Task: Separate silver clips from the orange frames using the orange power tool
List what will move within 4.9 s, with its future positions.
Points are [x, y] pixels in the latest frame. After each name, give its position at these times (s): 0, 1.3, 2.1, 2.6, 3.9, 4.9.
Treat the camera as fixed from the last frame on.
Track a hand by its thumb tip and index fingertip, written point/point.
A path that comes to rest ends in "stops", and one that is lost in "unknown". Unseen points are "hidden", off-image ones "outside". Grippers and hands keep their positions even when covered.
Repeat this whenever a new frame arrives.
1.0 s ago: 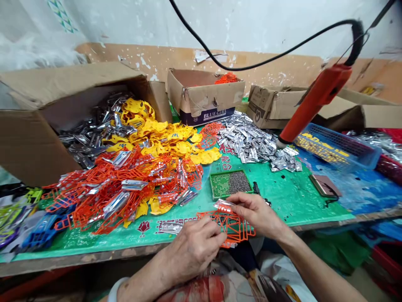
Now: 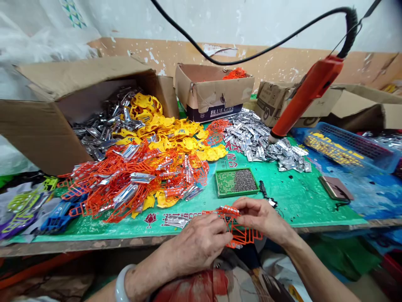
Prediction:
orange plastic lattice frame: [236, 230] [229, 224] [230, 230] [230, 231] [229, 238] [226, 238]
left hand: [223, 242]/[227, 244] [226, 202]/[228, 212] [230, 206]/[223, 220] [230, 208]/[227, 220] [226, 224]/[232, 224] [225, 219]/[226, 223]
right hand: [237, 220]/[231, 213] [232, 214]/[241, 210] [231, 217]/[237, 210] [230, 218]/[236, 212] [230, 219]/[235, 217] [231, 217]/[233, 220]

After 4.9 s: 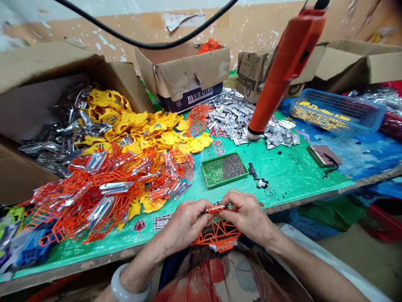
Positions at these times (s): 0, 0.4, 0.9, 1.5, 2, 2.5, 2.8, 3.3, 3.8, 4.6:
orange plastic lattice frame: [217, 232] [224, 234] [222, 233] [222, 234] [213, 217] [206, 204] [207, 199] [207, 197] [208, 208] [206, 206]
orange power screwdriver: [284, 74] [284, 74] [284, 74] [284, 74] [284, 74] [284, 74] [284, 74] [284, 74] [286, 54] [236, 109]
left hand: [213, 214]/[216, 217] [210, 219]/[213, 224] [209, 219]/[212, 223] [208, 219]/[215, 222] [208, 228]/[213, 226] [218, 213]/[218, 217] [214, 209]/[214, 216] [208, 203]/[208, 214] [206, 212]/[211, 222] [203, 214]/[207, 223]
right hand: [220, 210]/[222, 213] [221, 213]/[227, 217] [220, 212]/[226, 216] [227, 211]/[225, 219] [232, 212]/[223, 211] [224, 228]/[216, 220] [220, 226]/[211, 219] [229, 215]/[221, 202] [267, 92]/[278, 60] [207, 137]/[212, 119]

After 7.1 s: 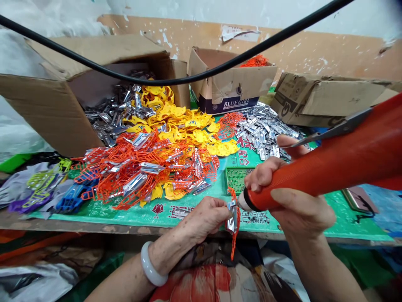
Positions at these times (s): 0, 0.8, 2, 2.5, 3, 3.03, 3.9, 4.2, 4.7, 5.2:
orange plastic lattice frame: [234, 221] [233, 220] [237, 220] [226, 203] [226, 202] stops
orange power screwdriver: hidden hidden hidden [309, 133] [287, 135] [286, 135] [298, 131] [309, 153] [302, 160] [300, 159]
left hand: [233, 217]/[226, 222] [236, 213]/[228, 223] [238, 214]/[235, 223] [223, 202]/[222, 214] [225, 204]/[225, 209] [225, 204]/[225, 209] [226, 198]/[224, 202] stops
right hand: [273, 190]/[283, 140] [266, 195]/[273, 143] [258, 212]/[270, 160] [263, 150]/[268, 147] [251, 152]/[252, 151] [251, 152]/[252, 151] [259, 151]/[263, 144] [285, 170]/[294, 135] [269, 188]/[282, 146] [265, 185]/[274, 146]

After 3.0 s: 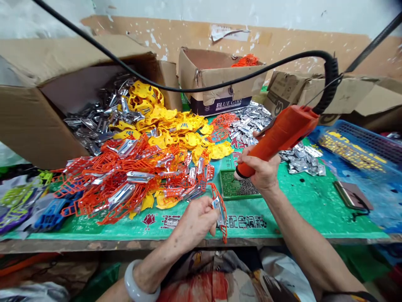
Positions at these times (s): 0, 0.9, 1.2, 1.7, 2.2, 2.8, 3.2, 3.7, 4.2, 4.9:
orange plastic lattice frame: [220, 211] [221, 207] [223, 208] [223, 208] [223, 208] [223, 208] [219, 207] [216, 202] [222, 199] [235, 217]
orange power screwdriver: [278, 139] [289, 137] [298, 170] hidden [283, 181] hidden hidden [357, 165] [364, 119] outside
left hand: [219, 212]/[219, 217] [220, 206]/[219, 210] [221, 204]/[221, 210] [221, 206]/[222, 212] [221, 205]/[222, 210] [225, 204]/[226, 209] [224, 203]/[224, 210] [216, 206]/[217, 211] [219, 204]/[219, 204] [217, 197]/[227, 216]
right hand: [244, 156]/[245, 155] [252, 156]/[255, 148] [278, 180]/[286, 140] [261, 201]/[273, 153] [257, 197]/[266, 153] [250, 204]/[259, 162] [239, 210]/[250, 168] [292, 170]/[310, 131] [298, 142]/[336, 126] [241, 206]/[243, 215]

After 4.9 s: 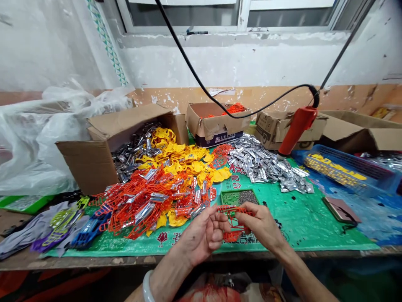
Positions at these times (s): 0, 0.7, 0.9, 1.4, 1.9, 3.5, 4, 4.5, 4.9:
orange plastic lattice frame: [232, 222] [224, 227] [224, 228] [227, 240] [230, 256] hidden hidden hidden hidden
pile of orange frames with clips: [157, 199] [157, 199] [157, 199] [157, 199] [157, 199] [157, 199] [157, 199] [152, 197] [148, 193]
left hand: [218, 206]/[226, 221] [224, 208]/[227, 217] [225, 210]/[229, 216] [221, 206]/[230, 224] [224, 236]/[229, 244] [187, 200]/[191, 197] [223, 240]/[219, 240] [195, 202]/[201, 193] [186, 188]/[191, 180]
right hand: [237, 214]/[239, 222] [233, 217]/[237, 222] [235, 219]/[234, 222] [233, 222]/[231, 225] [232, 238]/[231, 242] [247, 239]/[247, 232] unknown

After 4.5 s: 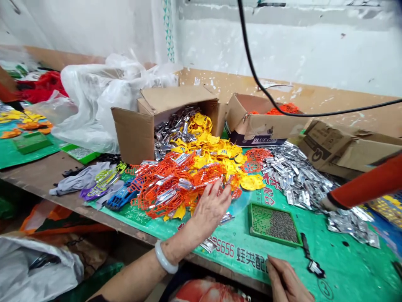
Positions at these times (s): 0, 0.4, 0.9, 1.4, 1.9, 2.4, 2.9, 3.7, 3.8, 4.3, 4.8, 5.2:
pile of orange frames with clips: [183, 184] [183, 179] [181, 179] [178, 176] [177, 175] [175, 170] [179, 177] stops
orange plastic lattice frame: hidden hidden hidden hidden hidden hidden hidden [263, 152] [269, 153] [270, 207] [264, 213] [264, 212]
silver clip: hidden hidden hidden hidden hidden hidden hidden hidden hidden hidden [292, 203] [273, 223]
left hand: [225, 204]/[233, 196] [219, 185]/[226, 178] [221, 179]/[225, 175] [218, 171]/[224, 166] [219, 167]/[224, 162] [219, 170]/[224, 167] [240, 166]/[239, 164] [263, 160]/[258, 161] [267, 161]/[261, 165] [268, 223]/[270, 218] [258, 218]/[264, 218] [260, 226]/[269, 220]

